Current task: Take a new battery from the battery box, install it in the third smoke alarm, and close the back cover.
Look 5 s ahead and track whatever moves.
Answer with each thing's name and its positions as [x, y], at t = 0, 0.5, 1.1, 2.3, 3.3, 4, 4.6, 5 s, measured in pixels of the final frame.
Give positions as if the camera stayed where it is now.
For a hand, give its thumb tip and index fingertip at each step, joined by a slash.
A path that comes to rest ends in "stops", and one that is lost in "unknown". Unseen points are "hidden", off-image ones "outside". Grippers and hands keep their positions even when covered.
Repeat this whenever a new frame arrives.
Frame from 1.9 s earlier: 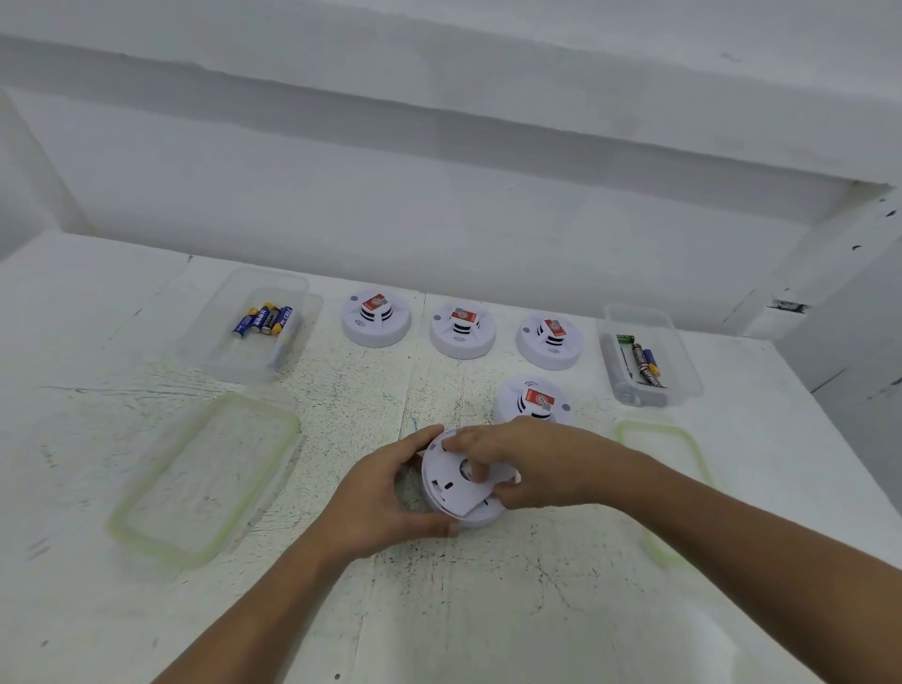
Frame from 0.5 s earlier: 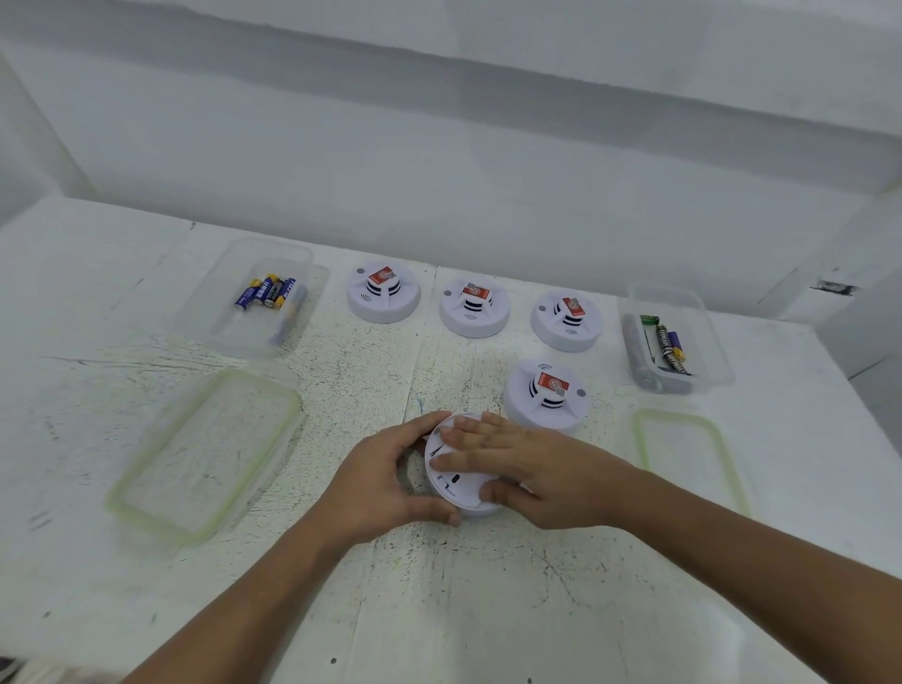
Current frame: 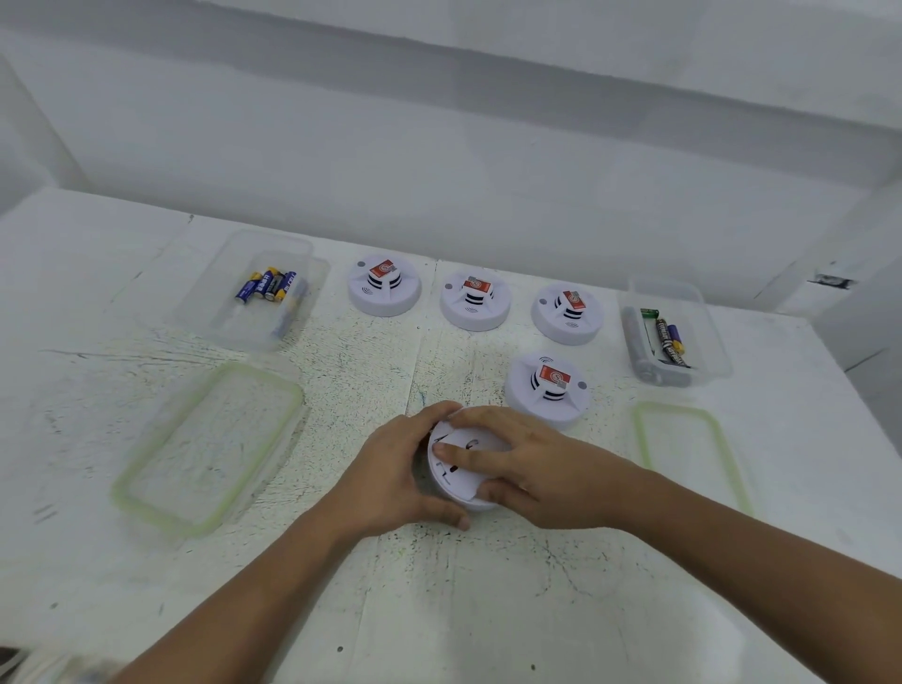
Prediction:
white round smoke alarm: [469, 463] [467, 464] [461, 477] [468, 478] [500, 421] [486, 434] stops
left hand: [481, 530]/[472, 409] [481, 526]/[471, 413] [484, 536]/[475, 434] [485, 527]/[480, 443] [460, 416]/[472, 435] [453, 446]/[465, 431] [455, 452]/[464, 432] [445, 470]/[462, 420]
right hand: [477, 481]/[440, 445] [481, 482]/[440, 449] [472, 519]/[475, 437] [462, 513]/[486, 446] [544, 418]/[525, 415] [526, 432]/[504, 434] [523, 439]/[505, 446] [526, 442]/[508, 448]

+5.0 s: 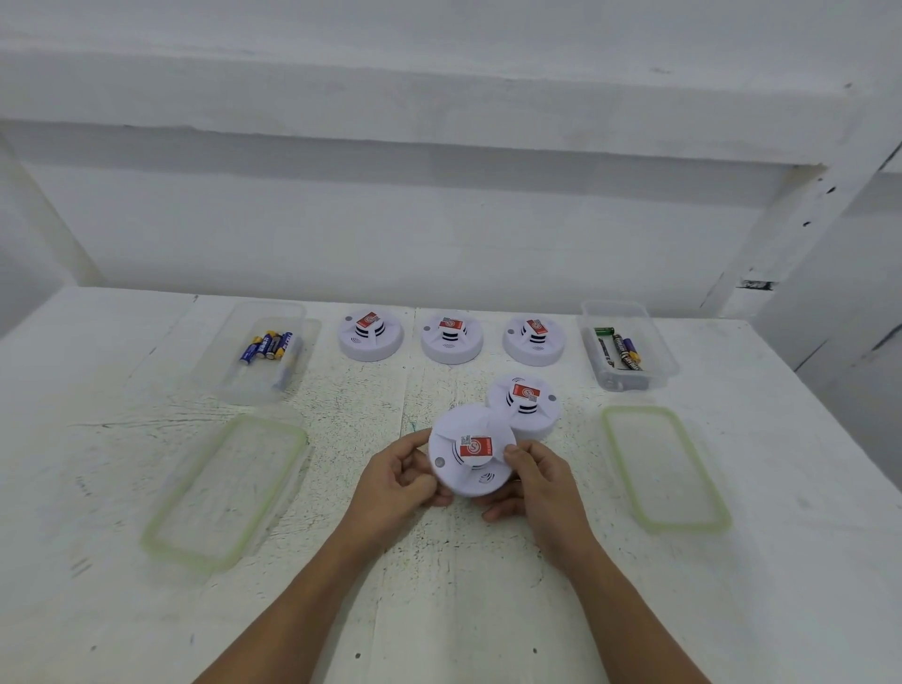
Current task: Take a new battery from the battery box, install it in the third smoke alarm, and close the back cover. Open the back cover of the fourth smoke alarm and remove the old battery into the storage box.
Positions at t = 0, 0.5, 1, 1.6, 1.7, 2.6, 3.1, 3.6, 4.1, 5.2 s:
white round smoke alarm: [472, 450] [467, 446] [466, 444] [467, 445] [467, 446] [466, 446] [466, 447] [464, 448] [411, 406] [402, 406]
left hand: [436, 480]/[448, 437] [439, 464]/[436, 421] [436, 466]/[435, 419] [447, 474]/[435, 419] [444, 475]/[435, 420] [442, 475]/[436, 419] [448, 474]/[435, 418] [436, 453]/[431, 416] [380, 401]/[378, 388] [354, 342]/[331, 339]
right hand: [504, 447]/[490, 456] [496, 459]/[500, 419] [489, 475]/[498, 419] [488, 474]/[497, 420] [488, 475]/[497, 420] [488, 474]/[497, 422] [487, 474]/[498, 422] [480, 479]/[495, 425] [416, 433]/[439, 390] [411, 363]/[424, 352]

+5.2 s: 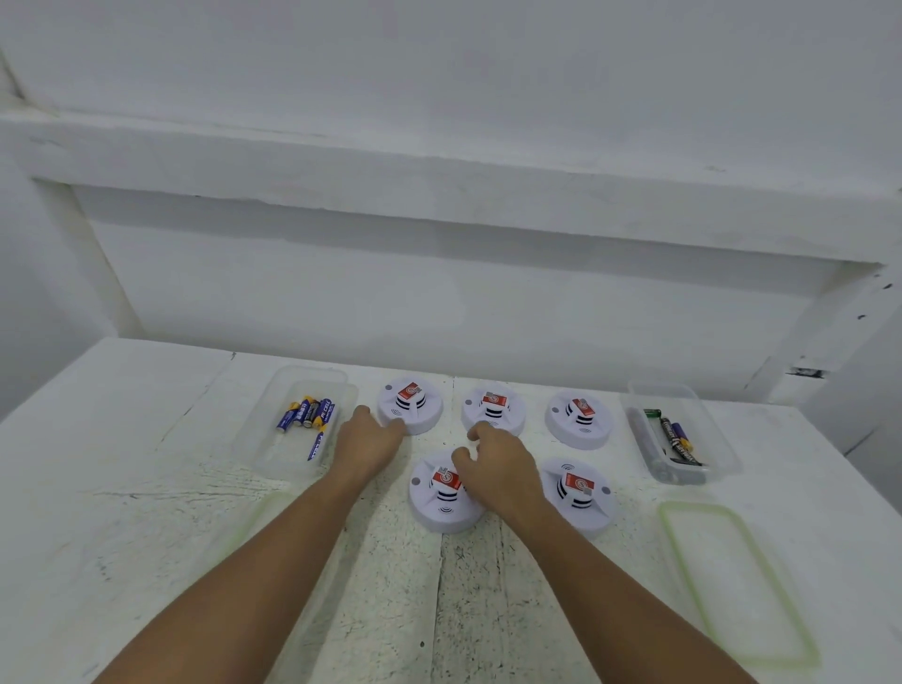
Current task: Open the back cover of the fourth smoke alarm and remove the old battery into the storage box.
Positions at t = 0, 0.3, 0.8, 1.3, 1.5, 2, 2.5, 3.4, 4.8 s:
white round smoke alarm: [410, 403] [410, 403] [413, 389] [504, 499] [533, 566] [545, 610] [553, 622] [547, 615] [548, 613]
white plastic back cover: hidden hidden hidden [509, 493] [541, 557] [556, 608] [562, 619] [558, 614] [552, 607]
left hand: [398, 417]/[372, 411] [388, 409]/[385, 416] [392, 392]/[388, 380] [476, 479]/[465, 469] [507, 570]/[497, 534] [514, 615]/[519, 559] outside/[538, 559] outside/[547, 556] outside/[550, 551]
right hand: [460, 446]/[471, 432] [439, 418]/[440, 422] [435, 388]/[438, 391] [524, 485]/[530, 477] [556, 553]/[554, 541] [560, 610]/[553, 579] [571, 647]/[558, 622] [572, 636]/[552, 605] [597, 637]/[562, 619]

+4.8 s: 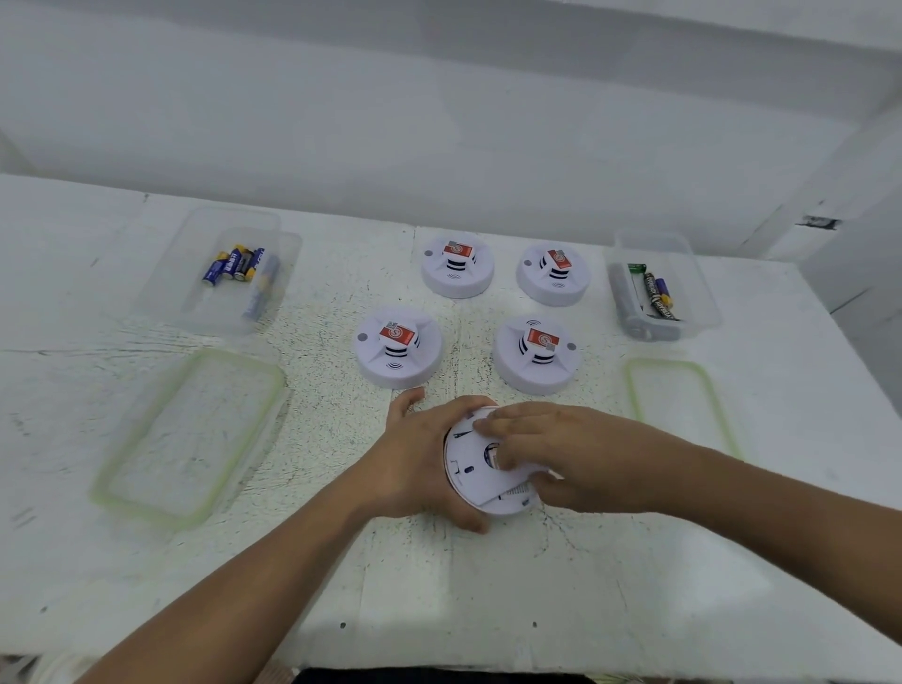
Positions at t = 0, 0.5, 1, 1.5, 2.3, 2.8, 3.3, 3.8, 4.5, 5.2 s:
white plastic back cover: [495, 457] [497, 457] [575, 408] [575, 444] [582, 455] stops
blue and yellow battery: hidden hidden [473, 470] [473, 470] [467, 462] [469, 451] [462, 464] [269, 273] [237, 293] [237, 298]
left hand: [496, 533]/[501, 405] [504, 534]/[498, 406] [496, 540]/[482, 402] [495, 551]/[487, 411] [487, 473]/[472, 446] [477, 440]/[469, 446] [484, 457]/[481, 447] [269, 248]/[254, 239] [234, 278]/[231, 275] [469, 472]/[468, 449]
right hand: [540, 482]/[507, 466] [522, 487]/[508, 463] [569, 411]/[571, 385] [559, 478]/[573, 466] [510, 428]/[507, 409] [512, 436]/[508, 413] [512, 433]/[509, 415] [507, 428]/[499, 414] [502, 424]/[495, 409] [504, 426]/[496, 408]

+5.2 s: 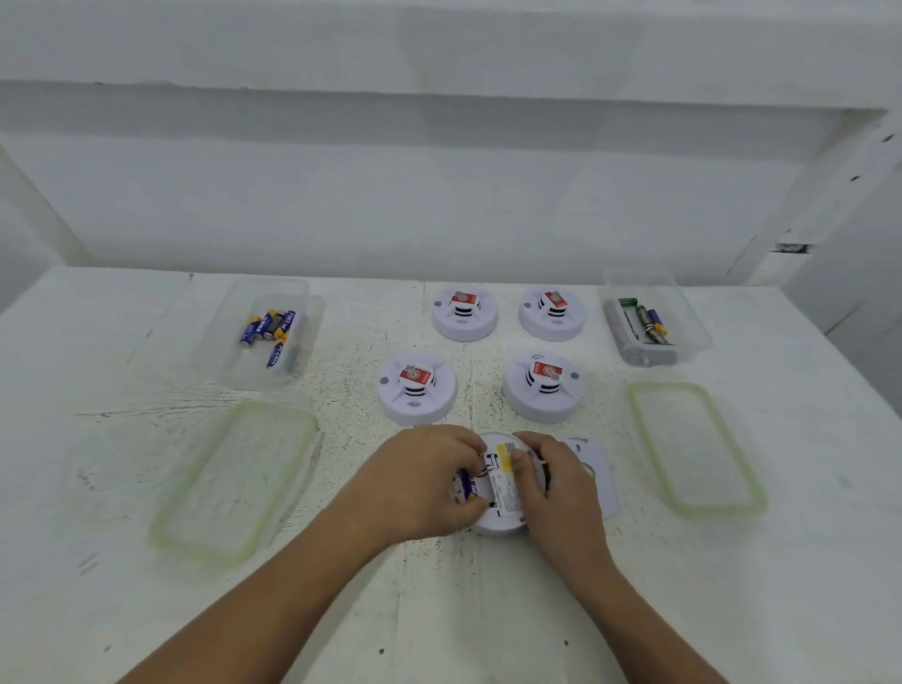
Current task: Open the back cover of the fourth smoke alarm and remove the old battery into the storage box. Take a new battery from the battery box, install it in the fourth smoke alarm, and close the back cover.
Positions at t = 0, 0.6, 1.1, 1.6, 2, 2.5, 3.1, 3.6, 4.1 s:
blue and yellow battery: [467, 484] [468, 486] [469, 491] [473, 498] [470, 489] [255, 301] [263, 349] stops
left hand: [489, 492]/[487, 473] [474, 504]/[456, 486] [469, 497]/[467, 484] [469, 498]/[494, 493] [475, 501]/[490, 491] [270, 301]/[251, 299] [271, 342]/[260, 341] [253, 339]/[252, 340] [480, 474]/[472, 423]

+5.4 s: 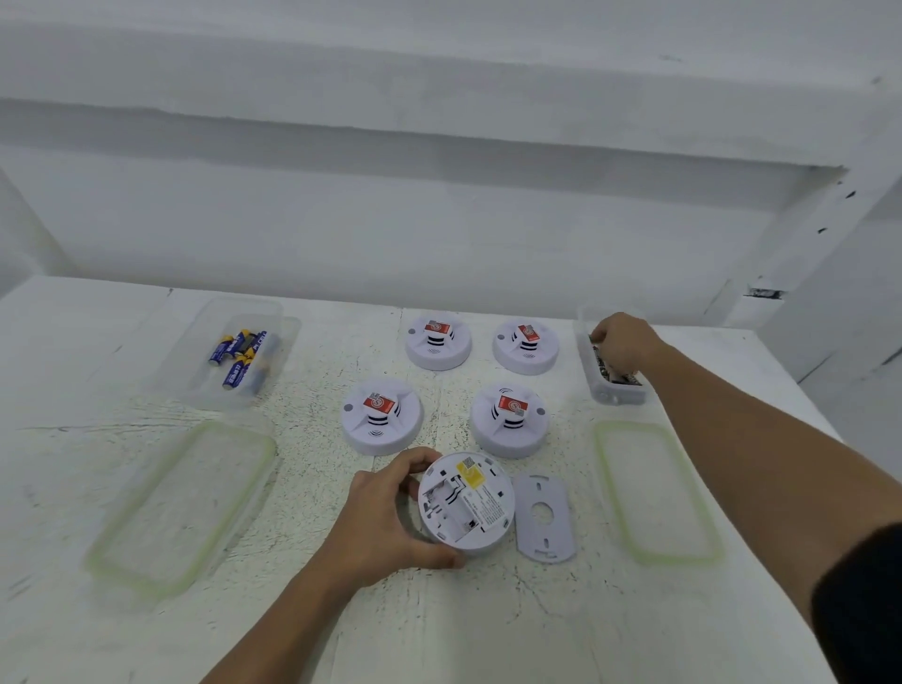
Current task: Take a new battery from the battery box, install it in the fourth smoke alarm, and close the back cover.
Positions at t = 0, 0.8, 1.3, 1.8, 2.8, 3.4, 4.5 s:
silver and black battery: hidden [608, 312] [473, 487] [458, 517] [446, 520] stops
left hand: [467, 566]/[445, 464] [466, 564]/[443, 463] [469, 568]/[446, 464] [437, 562]/[439, 469] stops
right hand: [614, 352]/[600, 356] [604, 314]/[611, 291] [471, 497]/[481, 483] [450, 530]/[442, 505] [456, 530]/[445, 513] [457, 536]/[442, 522] [599, 327]/[594, 333]

